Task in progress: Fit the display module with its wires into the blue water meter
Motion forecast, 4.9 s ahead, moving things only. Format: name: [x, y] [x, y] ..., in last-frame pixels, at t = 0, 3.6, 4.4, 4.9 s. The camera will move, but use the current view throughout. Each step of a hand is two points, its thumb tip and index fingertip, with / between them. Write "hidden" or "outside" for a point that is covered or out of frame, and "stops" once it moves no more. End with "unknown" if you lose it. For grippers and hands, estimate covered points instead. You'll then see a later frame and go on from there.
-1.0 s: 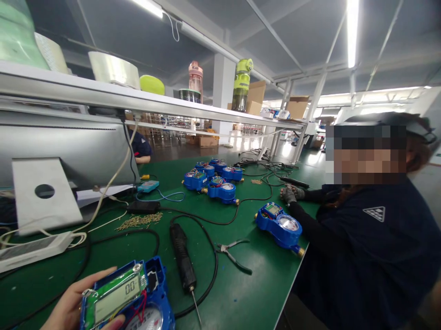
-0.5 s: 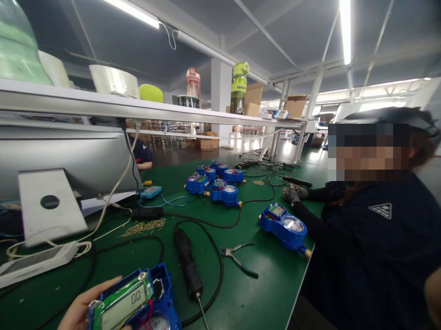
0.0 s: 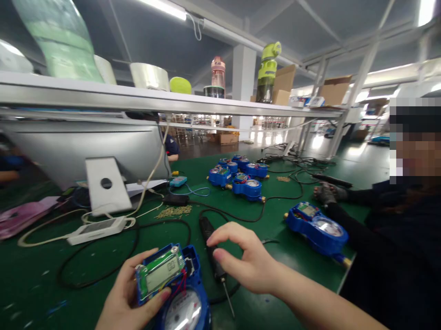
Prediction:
LCD display module with blue casing and wires: [161, 272] [169, 272] [176, 267] [178, 266]
left hand: [175, 282]/[155, 254] [171, 283]/[164, 253] [154, 285]/[146, 270] [152, 270]/[162, 252]
right hand: [222, 250]/[215, 243] [186, 284]/[169, 245] [194, 266]/[173, 249] unknown

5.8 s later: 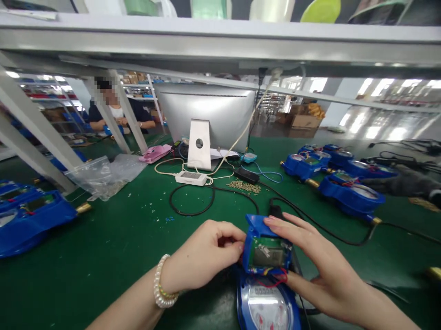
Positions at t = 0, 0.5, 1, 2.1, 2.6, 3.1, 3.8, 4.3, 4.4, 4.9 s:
LCD display module with blue casing and wires: [267, 249] [259, 244] [251, 234] [251, 233] [251, 232] [251, 234] [249, 230] [251, 230] [250, 231] [247, 230]
left hand: [244, 249]/[251, 258] [248, 246]/[242, 248] [243, 240]/[235, 241] [241, 243]/[234, 238] [239, 239]/[233, 239] [236, 235]/[232, 234] [233, 234]/[221, 234] [234, 233]/[224, 238] [234, 233]/[223, 241] [234, 230]/[226, 235]
right hand: [285, 263]/[275, 229] [288, 268]/[277, 218] [269, 252]/[270, 256] [277, 253]/[279, 250] [279, 255]/[282, 251] [280, 262]/[284, 253] [283, 263]/[278, 257] [286, 252]/[282, 252] [282, 254]/[282, 252] [282, 244]/[279, 245]

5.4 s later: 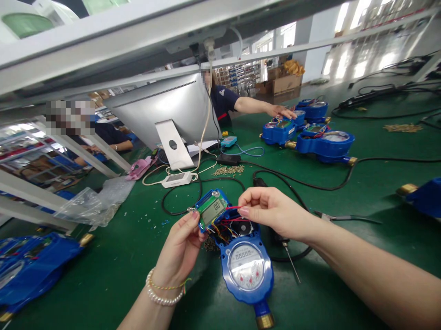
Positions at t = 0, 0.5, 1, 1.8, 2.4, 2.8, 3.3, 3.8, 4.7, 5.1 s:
LCD display module with blue casing and wires: [212, 210] [213, 212] [215, 214] [214, 212] [216, 218] [219, 225] [215, 222] [217, 224] [228, 234] [231, 241]
left hand: [201, 213]/[201, 217] [200, 215]/[202, 221] [205, 223]/[205, 222] [206, 233]/[203, 224] [205, 224]/[206, 219] [210, 226]/[212, 225] [202, 222]/[209, 215] [207, 224]/[211, 216] [218, 246]/[230, 246] [218, 260]/[236, 252]
right hand: [234, 211]/[241, 212] [241, 210]/[239, 212] [241, 213]/[247, 218] [242, 220]/[252, 227] [245, 217]/[244, 222] [244, 221]/[243, 223] [246, 217]/[247, 221] [239, 222]/[239, 227] [238, 222]/[236, 235] [235, 228]/[243, 244]

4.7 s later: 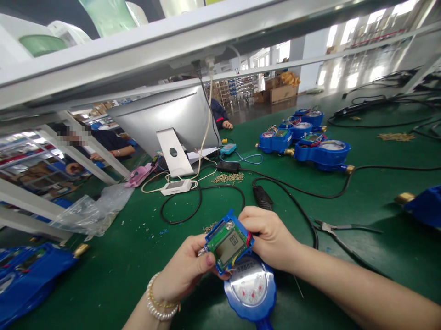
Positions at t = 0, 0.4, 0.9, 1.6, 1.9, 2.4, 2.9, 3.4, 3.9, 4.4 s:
LCD display module with blue casing and wires: [228, 245] [231, 253] [219, 234] [216, 236] [217, 232] [226, 236] [238, 241] [256, 235] [251, 228] [244, 226]
left hand: [218, 258]/[230, 258] [218, 273]/[236, 264] [209, 245]/[221, 236] [208, 254]/[219, 230] [211, 251]/[216, 225] [215, 251]/[226, 232] [221, 268]/[227, 253] [221, 240]/[220, 244] [229, 236]/[229, 240] [219, 234]/[226, 237]
right hand: [238, 232]/[236, 246] [235, 239]/[243, 256] [248, 223]/[235, 223] [240, 241]/[236, 245] [240, 230]/[229, 222] [247, 247]/[226, 202] [256, 252]/[241, 222] [267, 251]/[262, 224] [262, 243]/[251, 210] [254, 240]/[241, 208]

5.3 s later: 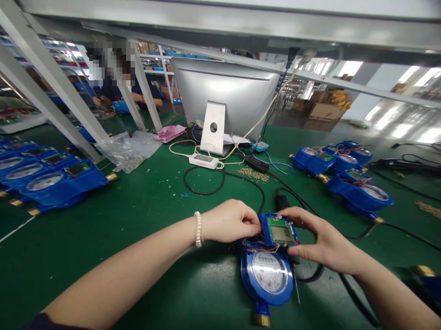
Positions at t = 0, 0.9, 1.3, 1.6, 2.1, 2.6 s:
left hand: [260, 232]/[258, 238] [257, 246]/[260, 244] [259, 240]/[260, 243] [263, 240]/[260, 238] [265, 242]/[258, 237] [267, 240]/[253, 231]

